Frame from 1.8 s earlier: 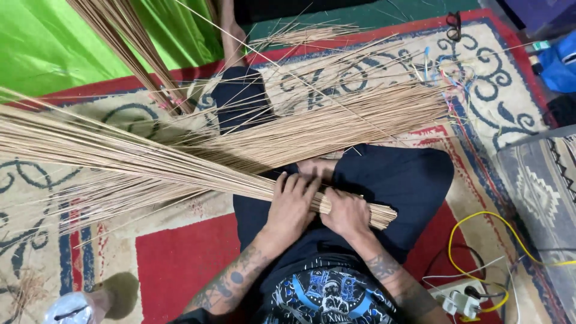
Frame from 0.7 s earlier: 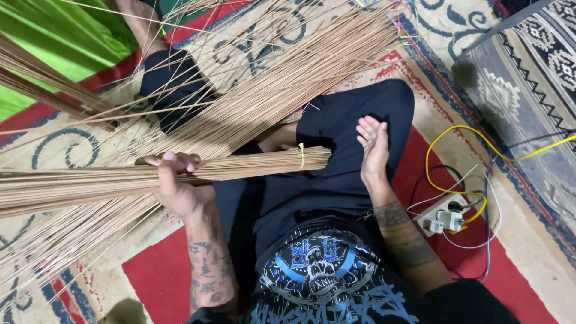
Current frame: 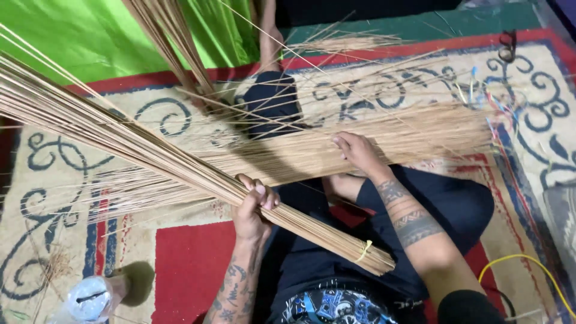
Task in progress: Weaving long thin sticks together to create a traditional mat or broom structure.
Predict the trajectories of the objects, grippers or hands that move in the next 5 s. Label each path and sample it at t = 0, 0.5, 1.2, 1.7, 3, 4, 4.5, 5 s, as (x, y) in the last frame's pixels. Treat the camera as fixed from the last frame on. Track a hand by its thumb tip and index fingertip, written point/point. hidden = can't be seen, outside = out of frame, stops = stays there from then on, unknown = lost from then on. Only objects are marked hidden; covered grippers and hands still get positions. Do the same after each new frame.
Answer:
stick bundle with yellow tie: (180, 167) (166, 172) (116, 183) (118, 137) (107, 39) (91, 38) (109, 43) (119, 52)
single long thin stick: hidden hidden outside (447, 23) outside stops
left hand: (263, 189)/(249, 190) (249, 189)/(236, 190) (226, 192)/(214, 192) (198, 149)/(186, 154) (114, 18)/(101, 12) (109, 39)/(80, 43) (134, 45)/(94, 45) (139, 55)/(103, 52)
right hand: (338, 140)/(332, 143) (341, 131)/(352, 106) (352, 49)/(353, 70) (372, 86)/(414, 82) (265, 154)/(250, 156) (265, 161)/(249, 163) (268, 158)/(253, 160) (265, 155)/(250, 156)

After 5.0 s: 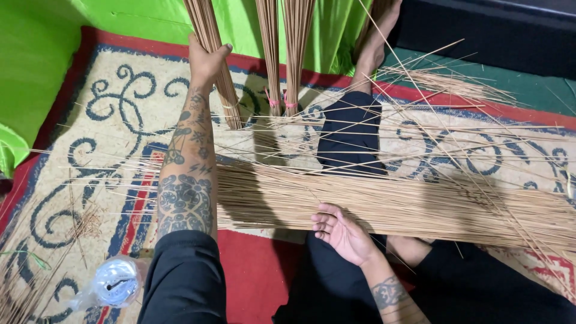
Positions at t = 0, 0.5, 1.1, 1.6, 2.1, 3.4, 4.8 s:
stick bundle with yellow tie: (209, 38) (214, 46) (215, 49) (201, 26) (215, 86) stops
single long thin stick: (423, 97) (423, 97) (423, 97) (423, 97) (423, 97) (423, 97) (465, 201)
left hand: (229, 48)/(192, 32) (228, 57)/(221, 34) (228, 54)/(200, 29) (234, 87)/(186, 67) (289, 158)/(271, 127) (389, 266)/(396, 263) (408, 321)/(412, 301)
right hand: (340, 214)/(320, 206) (341, 214)/(321, 206) (342, 210)/(323, 203) (344, 223)/(327, 213) (343, 230)/(336, 223) (442, 261)/(426, 252) (461, 215)/(472, 209)

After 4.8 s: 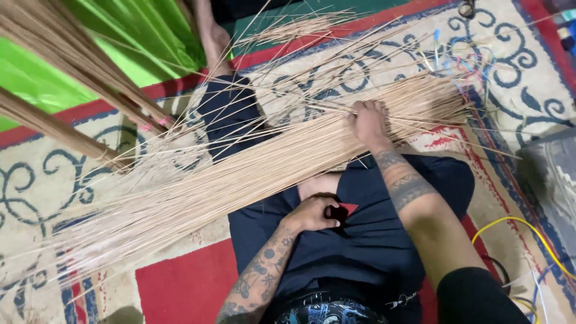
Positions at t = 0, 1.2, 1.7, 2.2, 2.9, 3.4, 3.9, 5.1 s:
single long thin stick: (315, 103) (362, 125) (362, 125) (362, 125) hidden hidden hidden hidden
small bunch of thin sticks: hidden (308, 164) (308, 167) (304, 168) (305, 173) (308, 180) (321, 168) (297, 178)
left hand: (334, 224)/(336, 207) (291, 168)/(288, 164) (277, 166)/(278, 166) (283, 166)/(276, 162) (267, 167)/(268, 168) (285, 181)/(284, 183) (245, 182)/(248, 184) (159, 210)/(165, 212)
right hand: (348, 116)/(355, 107) (334, 164)/(330, 157) (384, 147)/(388, 126) (371, 145)/(370, 141) (355, 161)/(355, 163) (355, 165)/(357, 160) (406, 153)/(411, 149) (400, 145)/(396, 141)

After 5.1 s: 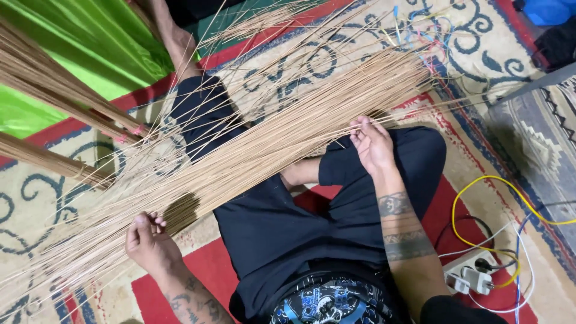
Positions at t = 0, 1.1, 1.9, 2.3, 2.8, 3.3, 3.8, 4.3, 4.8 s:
small bunch of thin sticks: (270, 167) (304, 187) (294, 197) (277, 205) (199, 182) (209, 199) (214, 203) (221, 205) (221, 201)
left hand: (136, 217)/(143, 218) (274, 223)/(279, 216) (299, 197)/(299, 198) (284, 205)/(288, 204) (262, 187)/(261, 184) (292, 174)/(291, 164) (261, 172)/(266, 170) (295, 181)/(296, 175) (290, 176)/(289, 171)
right hand: (365, 122)/(361, 118) (376, 130)/(368, 127) (303, 182)/(298, 188) (386, 125)/(377, 127) (340, 155)/(344, 154) (321, 164)/(327, 165) (326, 150)/(326, 151) (322, 146)/(323, 146) (313, 162)/(315, 157)

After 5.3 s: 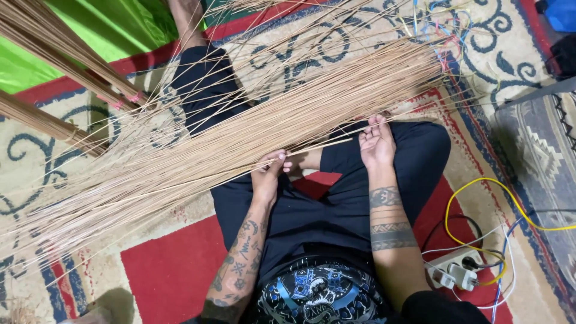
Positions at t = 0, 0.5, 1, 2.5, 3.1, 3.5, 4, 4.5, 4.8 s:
small bunch of thin sticks: (212, 181) (211, 183) (215, 176) (198, 178) (201, 168) (187, 166) (192, 145) (186, 152) (170, 173)
left hand: (283, 156)/(283, 151) (283, 155)/(285, 149) (274, 154)/(275, 148) (273, 150)/(272, 144) (284, 155)/(283, 148) (279, 153)/(277, 146) (283, 156)/(281, 151) (288, 155)/(283, 145) (250, 152)/(251, 148)
right hand: (384, 116)/(380, 116) (331, 131)/(328, 130) (384, 121)/(413, 119) (337, 133)/(328, 136) (322, 143)/(318, 151) (329, 137)/(324, 148) (335, 132)/(338, 123) (308, 151)/(305, 146) (349, 135)/(349, 124)

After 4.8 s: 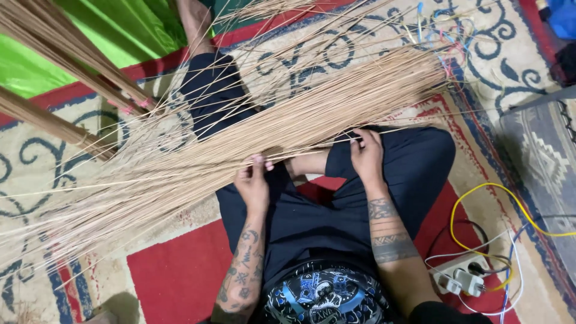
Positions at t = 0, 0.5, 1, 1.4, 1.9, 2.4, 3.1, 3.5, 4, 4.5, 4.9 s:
small bunch of thin sticks: (180, 176) (159, 183) (157, 183) (148, 180) (124, 210) (150, 181) (215, 192) (219, 210) (201, 205) (184, 181) (194, 197)
left hand: (258, 157)/(258, 154) (217, 170)/(220, 169) (210, 174)/(214, 174) (200, 175)/(205, 177) (165, 189)/(171, 187) (245, 179)/(245, 176) (304, 184)/(303, 182) (314, 188)/(314, 186) (306, 188)/(304, 185) (302, 186)/(300, 184) (307, 188)/(305, 185)
right hand: (354, 142)/(355, 131) (406, 134)/(428, 120) (459, 158)/(470, 153) (453, 148)/(465, 146) (418, 160)/(413, 162) (395, 174)/(396, 173) (352, 187)/(365, 162) (358, 183)/(391, 160) (354, 181)/(355, 172) (332, 194)/(325, 185) (347, 188)/(346, 174)

